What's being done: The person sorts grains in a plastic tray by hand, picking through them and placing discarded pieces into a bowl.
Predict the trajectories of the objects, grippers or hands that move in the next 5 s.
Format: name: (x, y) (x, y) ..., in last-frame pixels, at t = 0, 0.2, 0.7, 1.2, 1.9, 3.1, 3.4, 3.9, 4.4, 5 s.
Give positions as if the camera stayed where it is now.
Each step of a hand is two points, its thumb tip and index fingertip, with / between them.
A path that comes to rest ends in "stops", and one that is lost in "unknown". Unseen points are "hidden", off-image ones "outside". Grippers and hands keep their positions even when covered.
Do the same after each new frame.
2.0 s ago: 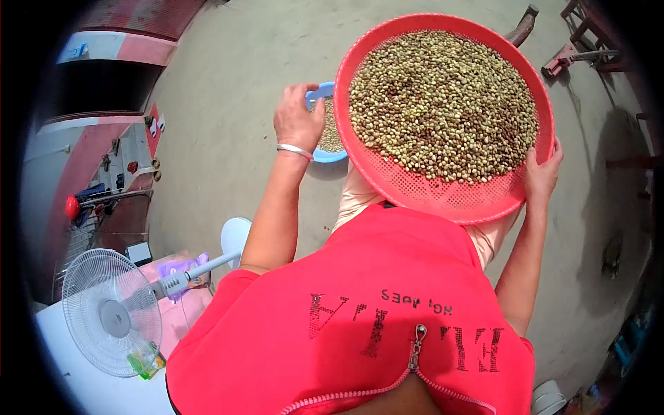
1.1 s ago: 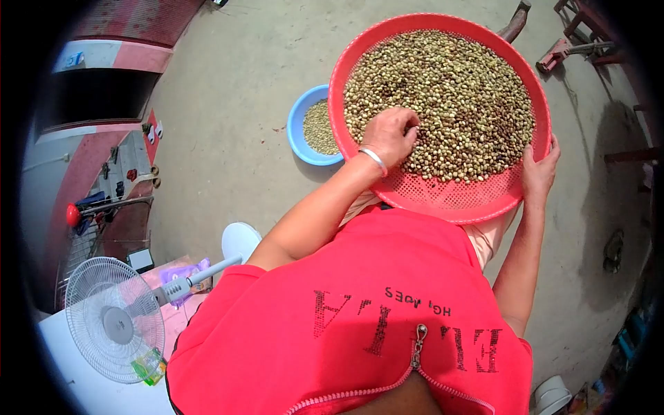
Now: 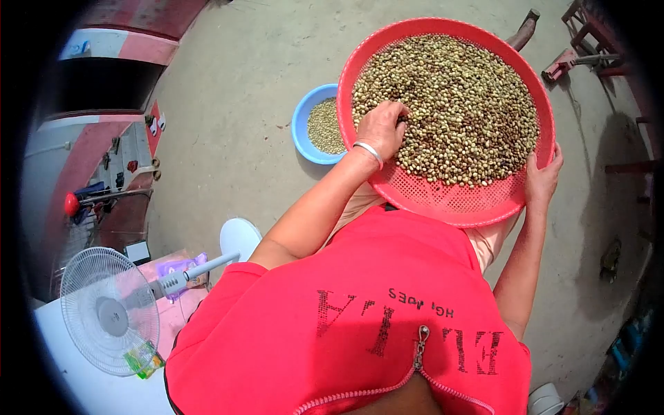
left hand: (403, 124)/(404, 114) (405, 124)/(406, 115) (340, 101)/(337, 91) (404, 120)/(404, 109) (401, 115)/(402, 105) (397, 108)/(397, 100) (338, 94)/(335, 85) (407, 122)/(409, 116) stops

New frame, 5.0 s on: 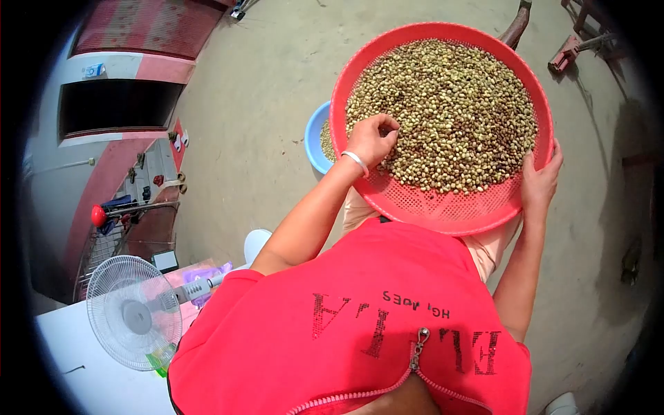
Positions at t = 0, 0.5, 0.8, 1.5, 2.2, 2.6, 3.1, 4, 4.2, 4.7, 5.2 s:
red perforated plastic tray of grains: (442, 128) (439, 128) (440, 128) (439, 128) (439, 127) (440, 128) (440, 128) (426, 125) (427, 125) (424, 122) (406, 127)
left hand: (393, 134)/(395, 128) (318, 113)/(314, 106) (395, 118)/(394, 111) (405, 122)/(403, 113) (359, 118)/(359, 116) (318, 107)/(314, 102) (407, 127)/(406, 120) (355, 149)/(328, 125) (356, 153)/(344, 139) (359, 153)/(343, 139) (356, 168)/(351, 151)
right hand: (533, 153)/(555, 140) (532, 150)/(554, 138) (534, 153)/(555, 140) (533, 152)/(556, 139) (532, 152)/(555, 139) (534, 152)/(556, 139) (533, 153)/(556, 140) (494, 126)/(494, 113) (455, 116)/(453, 106) (429, 116)/(434, 109) (419, 101)/(432, 99)

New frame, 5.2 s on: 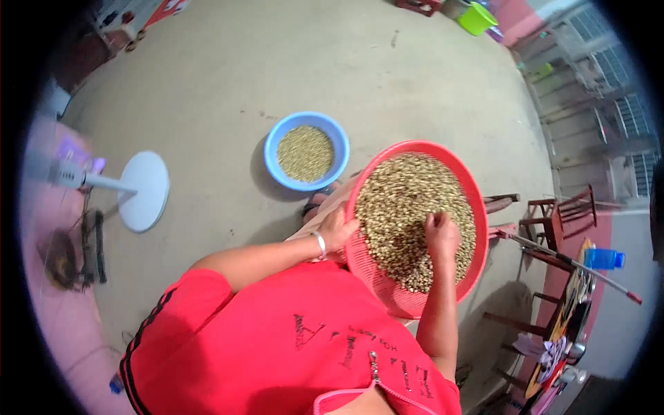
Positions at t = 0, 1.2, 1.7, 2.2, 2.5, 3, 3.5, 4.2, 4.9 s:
red perforated plastic tray of grains: (417, 229) (414, 230) (412, 228) (413, 228) (413, 228) (412, 226) (410, 224) stops
right hand: (430, 216)/(435, 221) (430, 245)/(431, 242) (406, 228)/(408, 229) (424, 197)/(426, 187) (413, 223)/(416, 219) (411, 222)/(415, 222) (390, 174)/(395, 170) (394, 173)/(400, 170) (383, 176)/(388, 173)

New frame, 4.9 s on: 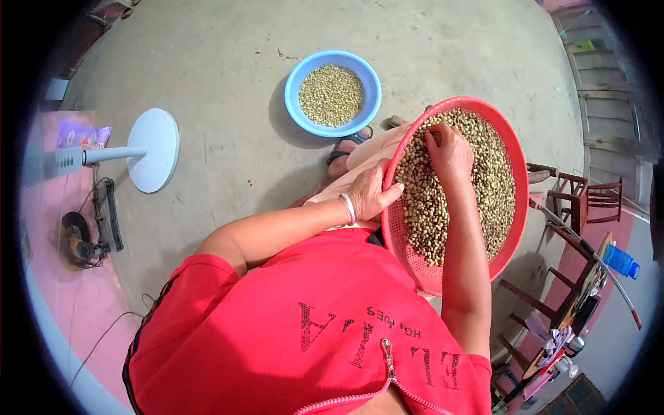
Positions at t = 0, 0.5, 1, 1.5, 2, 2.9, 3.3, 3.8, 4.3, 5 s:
right hand: (430, 134)/(435, 130) (451, 117)/(452, 112) (432, 146)/(436, 140) (434, 133)/(437, 127) (424, 147)/(427, 143) (418, 144)/(423, 145) (455, 123)/(456, 117) (439, 135)/(441, 139) (437, 137)/(441, 135) (446, 138)/(449, 135)

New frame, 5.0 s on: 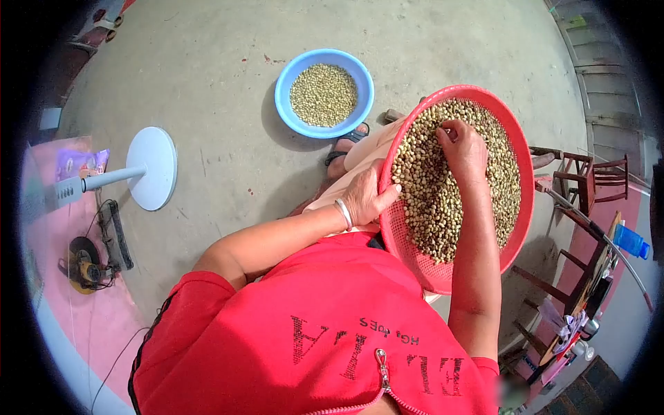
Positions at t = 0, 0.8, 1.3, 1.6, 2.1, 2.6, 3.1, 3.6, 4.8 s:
right hand: (443, 132)/(446, 127) (447, 135)/(453, 132) (442, 135)/(445, 130) (440, 134)/(444, 133) (451, 136)/(451, 130) (445, 144)/(443, 142) (439, 141)/(442, 134) (445, 144)/(450, 142) (460, 118)/(460, 108)

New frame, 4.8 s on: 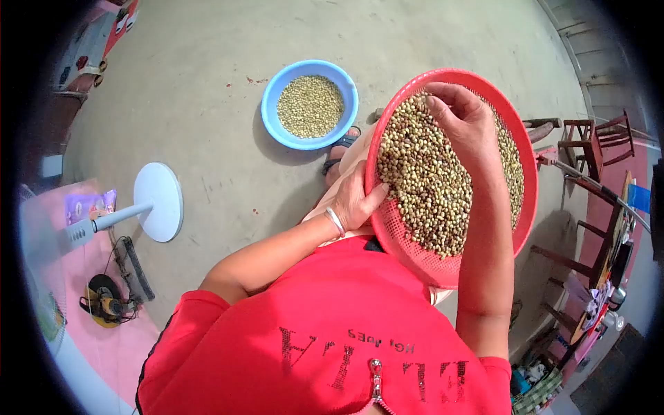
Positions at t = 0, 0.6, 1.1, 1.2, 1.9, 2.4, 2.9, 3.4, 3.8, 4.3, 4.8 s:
red perforated plastic tray of grains: (452, 177) (457, 181) (462, 186) (464, 186) (472, 193) (453, 182) (459, 185) (458, 184) stops
left hand: (386, 186)/(380, 161) (385, 188)/(384, 159) (377, 183)/(379, 162) (381, 184)/(383, 167) (384, 186)/(370, 148) (429, 215)/(433, 208) (421, 206)/(427, 196) (431, 206)/(436, 201) (425, 203)/(426, 197) (384, 113)/(379, 106) (432, 166)/(436, 161)
right hand: (430, 103)/(430, 92) (418, 156)/(426, 150) (417, 149)/(423, 152) (424, 156)/(428, 158) (523, 192)/(535, 186) (513, 235)/(523, 235) stops

